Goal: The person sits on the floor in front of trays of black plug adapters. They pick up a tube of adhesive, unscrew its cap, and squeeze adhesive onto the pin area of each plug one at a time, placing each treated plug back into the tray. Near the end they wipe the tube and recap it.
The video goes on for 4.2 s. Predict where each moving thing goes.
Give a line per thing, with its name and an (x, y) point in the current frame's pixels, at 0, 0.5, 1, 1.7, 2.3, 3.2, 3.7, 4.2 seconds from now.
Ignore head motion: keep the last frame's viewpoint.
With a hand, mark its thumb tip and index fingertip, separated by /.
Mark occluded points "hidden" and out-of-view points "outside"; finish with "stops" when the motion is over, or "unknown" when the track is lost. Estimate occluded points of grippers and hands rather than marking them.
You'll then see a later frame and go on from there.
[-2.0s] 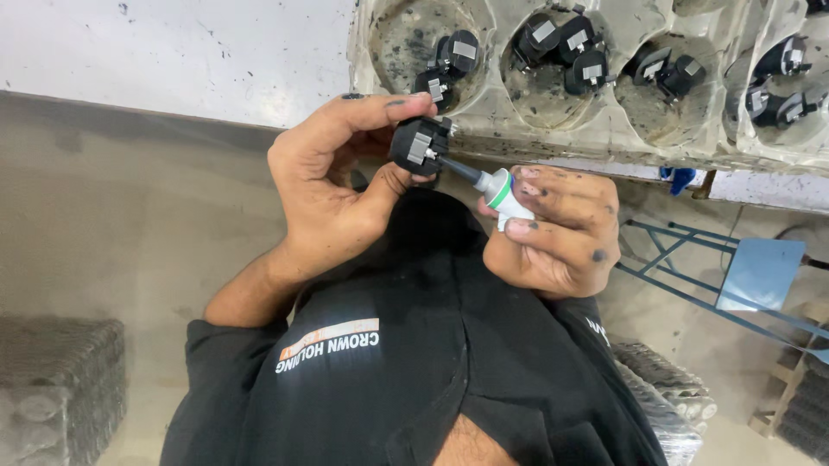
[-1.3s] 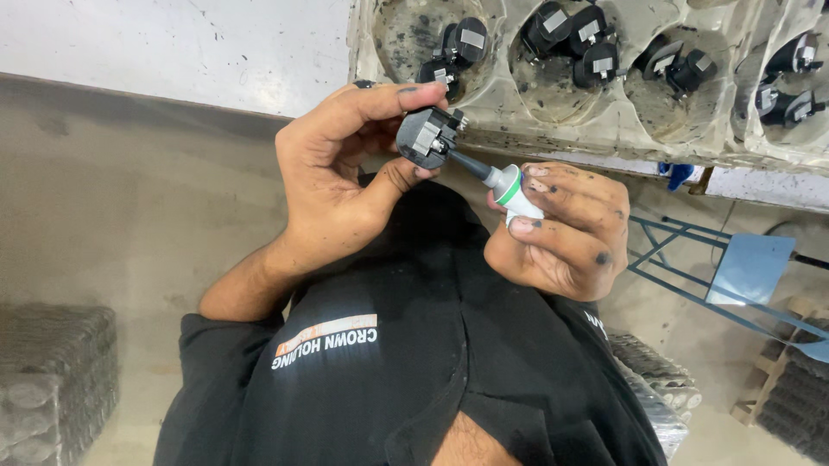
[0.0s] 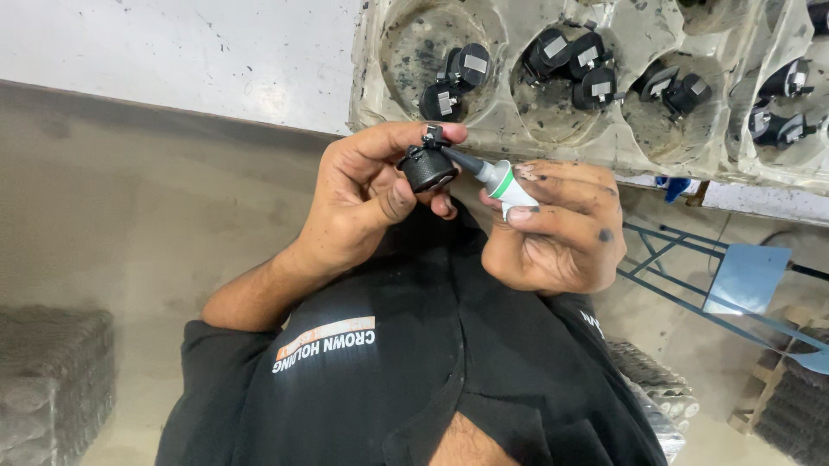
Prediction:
white adhesive tube with green stripe and dark nozzle: (500, 181) (569, 168) (544, 171) (540, 174) (513, 186) (491, 194) (477, 201) (481, 198)
black round plug adapter: (427, 166) (384, 31) hidden hidden (245, 94) stops
black round plug adapter: (470, 65) (470, 65) (406, 70) (429, 97) (422, 141) (420, 154) (408, 155) (415, 183)
left hand: (407, 192)/(435, 144) (366, 66)/(376, 8) (404, 92)/(393, 48) (426, 122)/(397, 69) (425, 151)/(420, 106) (424, 175)/(422, 121) (418, 179)/(410, 121) (410, 207)/(414, 153)
right hand: (499, 175)/(525, 212) (545, 171)/(599, 205) (523, 173)/(572, 198) (524, 182)/(579, 194) (487, 204)/(540, 218) (472, 190)/(507, 222) (466, 201)/(499, 229) (464, 194)/(504, 225)

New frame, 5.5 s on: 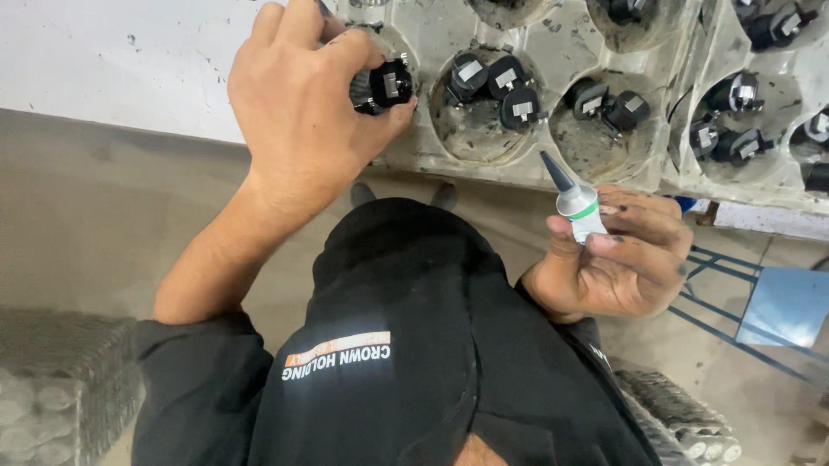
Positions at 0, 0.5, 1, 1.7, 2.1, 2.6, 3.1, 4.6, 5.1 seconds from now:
white adhesive tube with green stripe and dark nozzle: (579, 207) (563, 188) (565, 185) (501, 204) (499, 214) (500, 214) (512, 217) (524, 198) (529, 197)
black round plug adapter: (386, 85) (346, 117) stops
black round plug adapter: hidden hidden hidden (417, 169) (426, 177) (423, 172) (447, 203) hidden hidden
left hand: (385, 102)/(366, 72) (333, 68)/(303, 23) unknown
right hand: (549, 218)/(604, 242) (539, 198)/(590, 216) (538, 199)/(607, 200) (481, 203)/(529, 231) (491, 219)/(516, 244) (501, 221)/(521, 243) (495, 220)/(541, 246) (494, 212)/(549, 225) (500, 211)/(574, 211)

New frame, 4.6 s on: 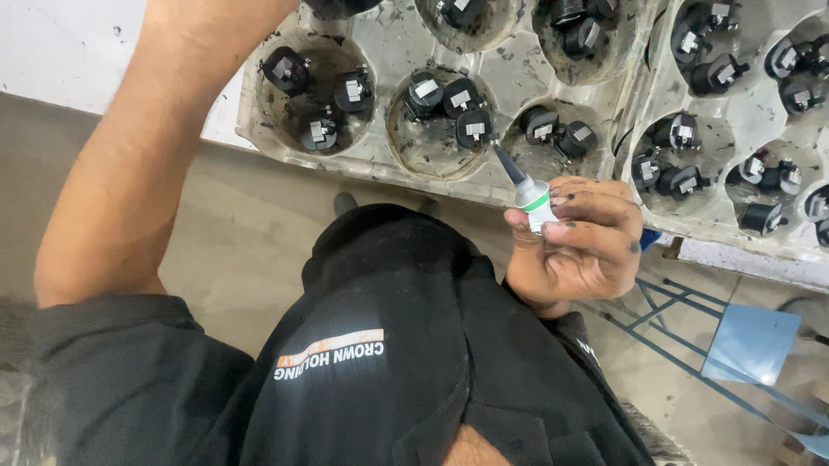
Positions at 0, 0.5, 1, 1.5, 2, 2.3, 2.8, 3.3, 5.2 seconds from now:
white adhesive tube with green stripe and dark nozzle: (534, 198) (538, 198) (545, 198) (494, 219) (475, 234) (476, 236) (474, 235) (483, 231) (505, 230)
black round plug adapter: hidden hidden (388, 20) (408, 172) (410, 188) (410, 189) (420, 190) (426, 210) hidden
right hand: (503, 209)/(556, 227) (508, 209)/(581, 216) (518, 219)/(581, 206) (474, 227)/(525, 231) (466, 231)/(501, 246) (464, 236)/(501, 253) (459, 240)/(501, 255) (463, 227)/(512, 244) (477, 244)/(537, 244)

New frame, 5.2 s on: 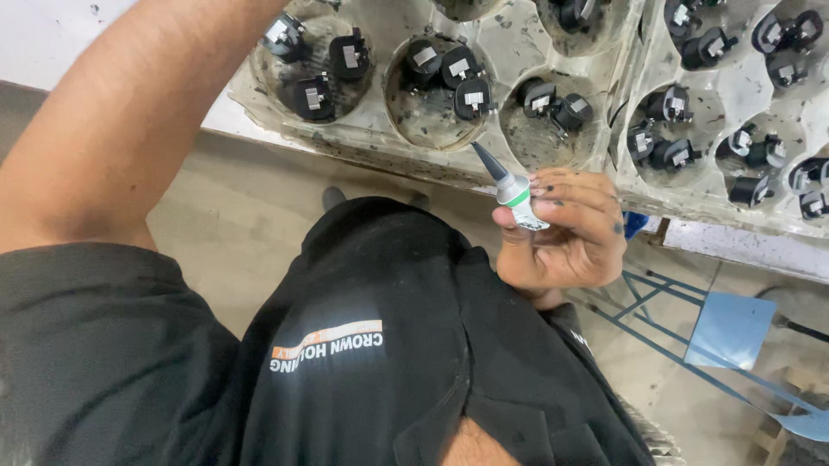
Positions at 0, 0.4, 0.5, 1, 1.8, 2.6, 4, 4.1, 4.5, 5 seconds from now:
white adhesive tube with green stripe and dark nozzle: (516, 194) (540, 204) (533, 209) (486, 219) (489, 222) (508, 218) (539, 205) (560, 214) (610, 234) (545, 228)
black round plug adapter: hidden outside (375, 109) (414, 167) (419, 170) (442, 195) hidden hidden hidden hidden
black round plug adapter: (422, 61) (422, 61) (422, 61) (422, 61) (422, 61) (422, 61) (422, 61) (422, 61) (433, 97) (446, 141)
right hand: (488, 209)/(548, 207) (518, 231)/(568, 211) (514, 239)/(562, 214) (474, 222)/(512, 230) (477, 218)/(514, 238) (496, 209)/(535, 225) (517, 215)/(573, 218) (543, 223)/(595, 225) (579, 259)/(642, 241) (520, 233)/(576, 240)

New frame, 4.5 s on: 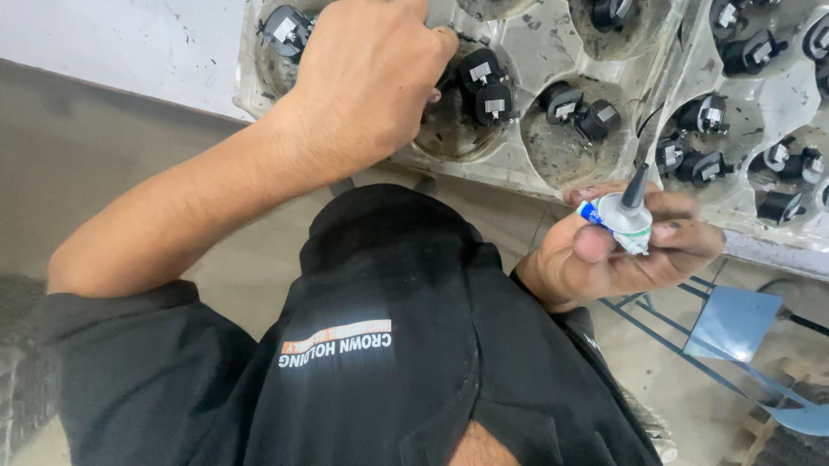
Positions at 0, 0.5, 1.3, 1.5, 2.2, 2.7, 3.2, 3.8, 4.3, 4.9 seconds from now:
white adhesive tube with green stripe and dark nozzle: (626, 220) (560, 212) (521, 230) (518, 234) (504, 241) (524, 233) (524, 238) (501, 238) (540, 238) (524, 262)
black round plug adapter: (453, 81) (465, 116) (470, 169) (463, 171) (451, 181) (449, 195) (450, 203) (448, 204) (421, 134) (398, 116)
left hand: (434, 92)/(428, 62) (458, 150)/(440, 97) (469, 188)/(469, 130) (465, 193)/(460, 137) (451, 200)/(453, 142) (444, 220)/(449, 161) (428, 225)/(449, 179) (422, 223)/(450, 186) (412, 162)/(417, 111) (443, 239)/(434, 185)
right hand: (593, 245)/(658, 229) (534, 216)/(590, 225) (502, 235)/(549, 245) (500, 230)/(544, 247) (490, 231)/(524, 255) (493, 241)/(549, 253) (488, 229)/(548, 254) (498, 228)/(525, 253) (506, 234)/(566, 247) (502, 285)/(554, 263)

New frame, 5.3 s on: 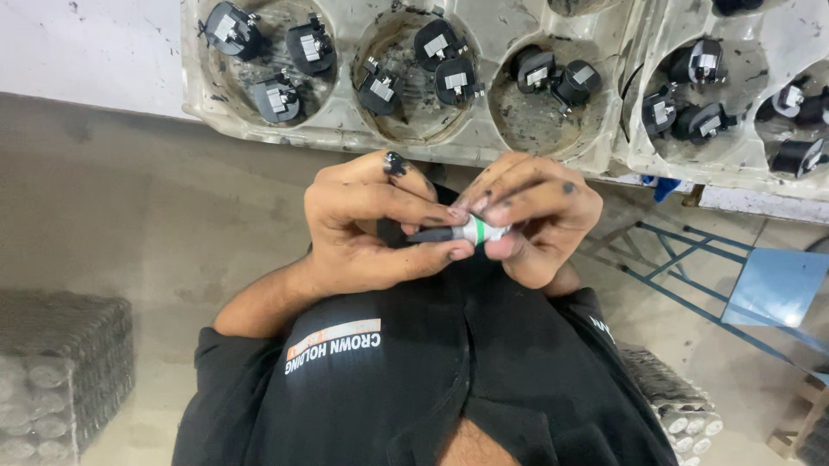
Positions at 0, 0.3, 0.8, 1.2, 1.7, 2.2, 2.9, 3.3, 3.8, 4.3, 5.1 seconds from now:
white adhesive tube with green stripe and dark nozzle: (474, 230) (456, 190) (460, 218) (524, 221) (563, 209) (551, 206) (490, 221) (485, 225) (483, 227) (506, 240) (486, 243)
black round plug adapter: (455, 80) (455, 80) (455, 80) (455, 80) (448, 91) (442, 101) (422, 167) (427, 171) (423, 165) (427, 197) (427, 207)
left hand: (454, 246)/(445, 208) (449, 213)/(428, 183) (438, 232)/(432, 204) (453, 219)/(450, 156) (418, 69)/(418, 63) (420, 123)/(436, 66) (421, 172)/(426, 128) (422, 181)/(433, 134) (418, 179)/(428, 129) (427, 220)/(434, 152) (414, 225)/(445, 174)
right hand: (490, 234)/(498, 199) (501, 177)/(516, 151) (466, 224)/(478, 196) (517, 240)/(552, 212) (538, 230)/(583, 192) (517, 197)/(565, 188) (476, 204)/(496, 209) (480, 205)/(490, 213) (477, 208)/(487, 216) (480, 223)/(515, 230) (484, 220)/(495, 227)

